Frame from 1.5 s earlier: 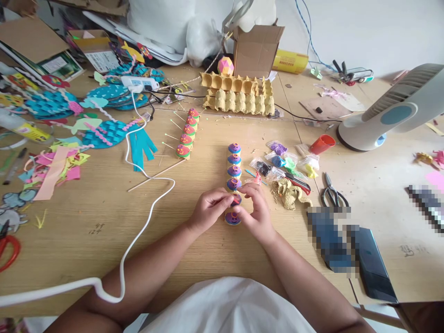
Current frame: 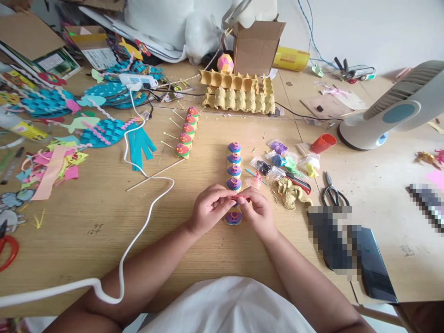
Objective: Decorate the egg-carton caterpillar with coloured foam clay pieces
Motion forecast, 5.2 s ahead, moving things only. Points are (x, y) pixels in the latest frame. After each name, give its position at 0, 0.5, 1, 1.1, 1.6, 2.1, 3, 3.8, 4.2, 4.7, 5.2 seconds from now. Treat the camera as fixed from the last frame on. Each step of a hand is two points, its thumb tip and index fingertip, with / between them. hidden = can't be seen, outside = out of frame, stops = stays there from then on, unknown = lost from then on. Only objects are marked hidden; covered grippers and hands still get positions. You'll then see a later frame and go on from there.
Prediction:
left hand: (235, 200)/(237, 196) (235, 200)/(237, 198) (233, 198)/(234, 199) (233, 198)/(233, 198) (234, 198)/(231, 203) (234, 201)/(237, 203) (232, 198)/(237, 194) stops

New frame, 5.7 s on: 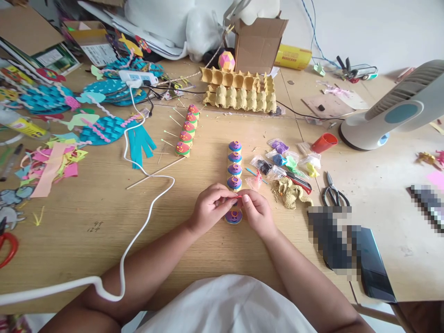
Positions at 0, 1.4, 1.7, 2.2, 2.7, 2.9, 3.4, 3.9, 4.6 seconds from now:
right hand: (242, 196)/(235, 202) (240, 194)/(237, 202) (239, 194)/(237, 206) (236, 197)/(235, 198) (232, 203)/(231, 200) (234, 201)/(234, 200) (237, 199)/(235, 199) stops

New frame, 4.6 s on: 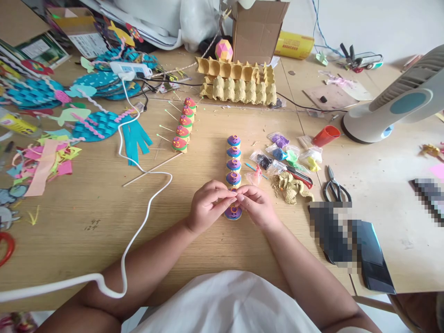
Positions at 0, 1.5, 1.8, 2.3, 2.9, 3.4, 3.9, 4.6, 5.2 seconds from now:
purple and blue egg-carton caterpillar: (234, 177) (234, 177) (234, 177) (234, 177) (234, 177) (233, 175) (233, 165) stops
small orange foam clay piece: (237, 191) (239, 188) (239, 187) (237, 184) (236, 183) (235, 185) (234, 183) (234, 179) (234, 177)
left hand: (234, 197)/(235, 196) (232, 189)/(225, 189) (232, 189)/(228, 190) (223, 181)/(229, 182) (225, 182)/(227, 182) (225, 184)/(225, 191) (224, 180)/(223, 181) (225, 183)/(227, 179) (224, 182)/(229, 178)
right hand: (237, 195)/(234, 196) (246, 183)/(243, 187) (246, 182)/(244, 188) (247, 182)/(244, 188) (245, 182)/(243, 189) (240, 184)/(240, 191) (243, 183)/(241, 189) stops

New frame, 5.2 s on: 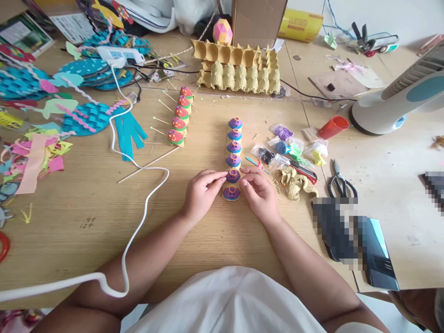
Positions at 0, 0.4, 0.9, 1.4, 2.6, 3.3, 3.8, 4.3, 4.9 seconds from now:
left hand: (224, 178)/(229, 174) (226, 180)/(226, 180) (228, 181)/(225, 183) (228, 181)/(226, 179) (225, 178)/(226, 175) (225, 177)/(225, 176) (225, 178)/(227, 175) (226, 180)/(223, 179) (226, 180)/(224, 179)

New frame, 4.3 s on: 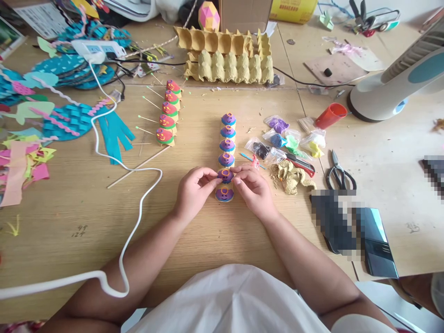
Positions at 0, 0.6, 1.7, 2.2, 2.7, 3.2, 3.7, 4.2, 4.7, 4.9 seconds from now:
small orange foam clay piece: (228, 172) (228, 172) (227, 172) (228, 172) (228, 172) (226, 177) (229, 185) stops
left hand: (220, 178)/(217, 177) (220, 178)/(218, 177) (220, 178)/(218, 177) (218, 176)/(219, 176) (216, 174)/(218, 175) (219, 179)/(222, 178) (226, 189)/(229, 184) (223, 185)/(225, 184) (225, 187)/(229, 182) (225, 188)/(230, 185)
right hand: (234, 179)/(232, 182) (234, 178)/(232, 183) (232, 179)/(232, 183) (233, 179)/(233, 183) (233, 179)/(233, 182) (231, 182)/(230, 183) (227, 187)/(227, 194) (224, 192)/(221, 187) (227, 188)/(227, 197) (228, 188)/(231, 202)

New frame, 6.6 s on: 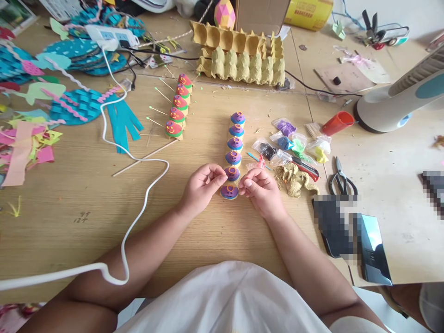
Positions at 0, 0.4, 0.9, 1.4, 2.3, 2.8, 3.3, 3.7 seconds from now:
left hand: (228, 175)/(224, 176) (220, 171)/(224, 179) (227, 174)/(226, 177) (230, 180)/(230, 182) (233, 185)/(233, 179) (233, 187)/(236, 184) (238, 191)/(236, 189) (235, 187)/(233, 187)
right hand: (244, 179)/(247, 180) (252, 173)/(251, 181) (248, 177)/(250, 175) (254, 173)/(252, 181) (244, 182)/(242, 185) (248, 176)/(243, 187) (237, 186)/(237, 196) (236, 190)/(235, 193)

